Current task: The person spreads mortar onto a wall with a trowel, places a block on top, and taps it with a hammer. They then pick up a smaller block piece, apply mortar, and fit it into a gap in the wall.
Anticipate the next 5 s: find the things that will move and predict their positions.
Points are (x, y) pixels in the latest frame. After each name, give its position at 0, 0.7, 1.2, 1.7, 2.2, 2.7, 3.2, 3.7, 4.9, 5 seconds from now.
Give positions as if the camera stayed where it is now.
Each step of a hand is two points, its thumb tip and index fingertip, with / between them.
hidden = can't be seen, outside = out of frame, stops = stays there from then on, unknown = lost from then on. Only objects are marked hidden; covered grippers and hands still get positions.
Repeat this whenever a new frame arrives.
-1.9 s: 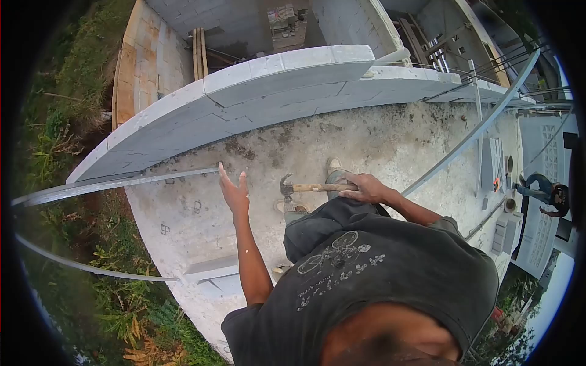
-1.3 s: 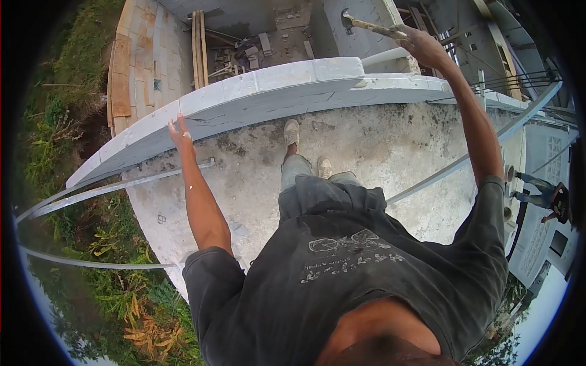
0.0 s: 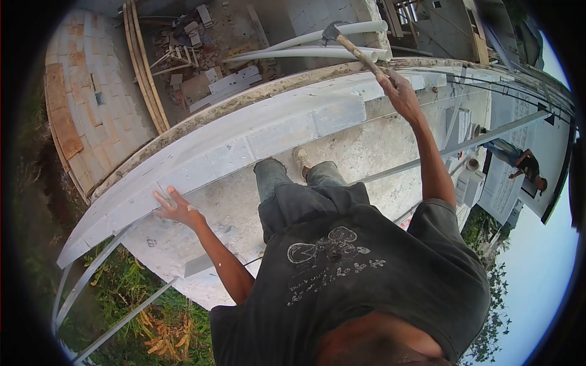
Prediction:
claw hammer with wooden handle: (353, 50) (411, 133) (390, 124) (397, 173) (305, 207) (239, 264) (217, 225) (214, 215) (210, 216) (215, 231)
left hand: (171, 186)/(154, 193) (256, 166)/(265, 141) (256, 167)/(266, 140) (258, 176)/(269, 147) (194, 193)/(194, 169) (174, 195)/(169, 171) (173, 202)/(163, 180) (173, 208)/(160, 189) stops
right hand: (381, 80)/(380, 78) (406, 142)/(403, 139) (385, 138)/(383, 132) (392, 195)/(391, 190) (307, 237)/(318, 217) (256, 285)/(265, 263) (233, 251)/(239, 231) (229, 240)/(234, 225) (228, 241)/(231, 226) (231, 253)/(239, 237)

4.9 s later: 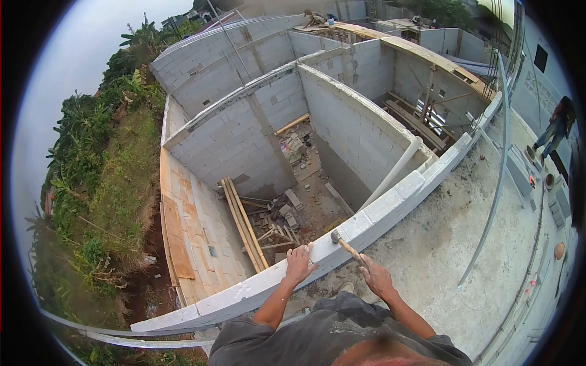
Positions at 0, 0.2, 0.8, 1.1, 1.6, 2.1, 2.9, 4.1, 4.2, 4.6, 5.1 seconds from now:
claw hammer with wooden handle: (349, 249) (352, 250) (310, 247) (296, 255) (400, 258) (383, 237) (346, 250) (452, 190) (434, 194) (426, 195) (450, 236)
left hand: (316, 265)/(310, 243) (318, 266)/(310, 243) (331, 239)/(330, 226) (324, 242)/(321, 232) (407, 246)/(413, 241) (321, 258)/(312, 235) (313, 266)/(310, 243) (401, 207)/(400, 185) (400, 206)/(399, 185) (401, 204)/(399, 183) (416, 209)/(421, 189)
right hand: (362, 270)/(364, 256) (366, 271)/(371, 255) (407, 295)/(410, 294) (400, 327)/(391, 331) (400, 284)/(413, 262) (390, 256)/(394, 249) (356, 268)/(356, 256) (464, 182)/(462, 186) (453, 186)/(450, 189) (446, 184)/(443, 188) (461, 221)/(460, 224)

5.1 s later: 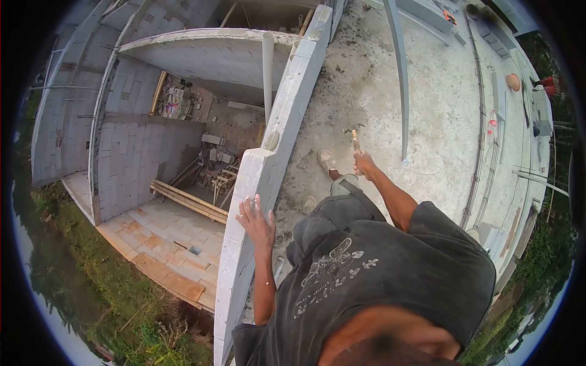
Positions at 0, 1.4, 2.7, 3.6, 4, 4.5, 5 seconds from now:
claw hammer with wooden handle: (356, 146) (383, 247) (392, 235) (392, 235) hidden hidden hidden
mortar bucket: hidden (404, 270) (404, 270) (444, 203) (434, 172) (455, 157) (443, 139)
trowel with wooden handle: hidden (391, 266) (391, 266) (400, 204) (387, 177) (426, 162) (417, 131)
left hand: (268, 213)/(256, 195) (343, 262)/(342, 251) (354, 277)/(346, 264) (403, 200)/(390, 189) (401, 180)/(384, 169) (419, 160)/(398, 156) (440, 135)/(427, 133)
right hand: (353, 152)/(354, 153) (398, 269)/(398, 265) (412, 272)/(408, 272) (464, 232)/(460, 221) (459, 191)/(442, 183) (472, 177)/(460, 170) (467, 151)/(454, 139)

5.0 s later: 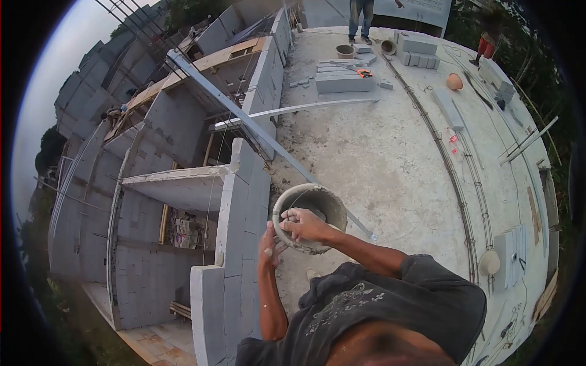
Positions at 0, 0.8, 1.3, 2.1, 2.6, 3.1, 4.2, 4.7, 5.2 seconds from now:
mortar bucket: (309, 218) (257, 272) (243, 276) (241, 266) (234, 267) (236, 260) (236, 252) (240, 256) (240, 271)
trowel with wooden handle: (316, 216) (288, 262) (267, 267) (267, 263) (280, 257) (280, 262) (250, 160) (249, 161) (245, 189)
left hand: (269, 223)/(281, 222) (238, 268)/(236, 275) (211, 283)/(219, 294) (204, 268)/(211, 279) (203, 269)/(207, 280) (200, 272)/(209, 281) (202, 251)/(209, 257) (207, 259)/(213, 265) (209, 275)/(217, 280)
right hand: (281, 226)/(283, 219) (295, 279)/(292, 257) (267, 280)/(272, 269) (270, 270)/(258, 267) (272, 271)/(270, 259) (273, 279)/(277, 270) (229, 156)/(230, 160) (231, 158)/(232, 162) (226, 186)/(225, 192)

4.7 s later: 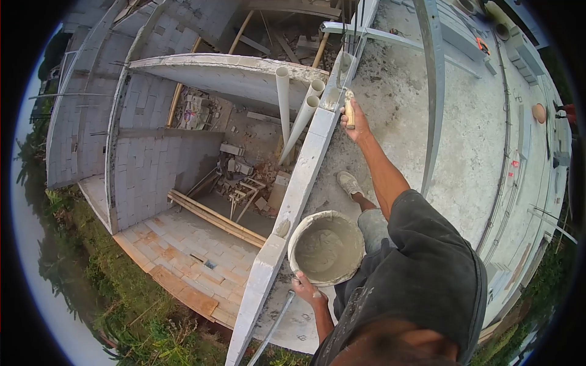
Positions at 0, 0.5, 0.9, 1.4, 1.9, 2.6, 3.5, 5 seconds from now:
mortar bucket: (326, 248) (319, 266) (320, 277) (327, 297) (350, 298) (336, 270) (318, 301) (325, 287)
trowel with wooden handle: (347, 89) (331, 140) (322, 162) (379, 266) (376, 269) (364, 276) (304, 220) (316, 206)
left hand: (298, 273)/(306, 280) (295, 287)/(303, 291) (294, 294)/(301, 301) (309, 296)/(307, 302) (342, 300)/(328, 302) (301, 280)/(307, 287) (297, 321)/(304, 320) (304, 309)/(311, 312)
right hand: (353, 99)/(347, 102) (342, 155)/(333, 157) (329, 171)/(322, 176) (398, 285)/(401, 273) (391, 280)/(391, 267) (379, 295)/(381, 282) (314, 228)/(304, 232) (331, 217)/(336, 205)

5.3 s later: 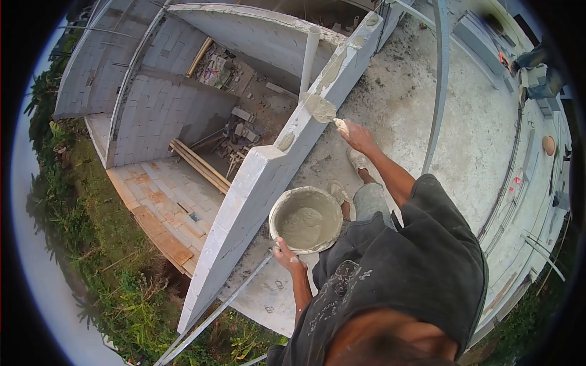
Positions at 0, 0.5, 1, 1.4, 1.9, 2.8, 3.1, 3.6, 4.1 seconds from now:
mortar bucket: (306, 221) (298, 224) (331, 206) (327, 194) (287, 231) (281, 239) (287, 233) (293, 233) (308, 225)
trowel with wooden handle: (329, 115) (350, 188) (350, 198) (364, 198) (342, 110) (333, 110) (355, 78) (327, 148) (353, 208)
left hand: (277, 239)/(285, 246) (276, 230)/(277, 245) (312, 205)/(305, 214) (289, 197)/(293, 209) (264, 249)/(271, 252) (267, 265)/(269, 262) (274, 264)/(277, 259) (273, 259)/(277, 254) (296, 227)/(290, 237)
right hand: (339, 131)/(346, 121) (379, 205)/(374, 190) (371, 210)/(368, 190) (387, 220)/(386, 203) (355, 132)/(356, 118) (350, 125)/(346, 112) (365, 89)/(368, 79) (344, 160)/(344, 155) (367, 229)/(369, 213)

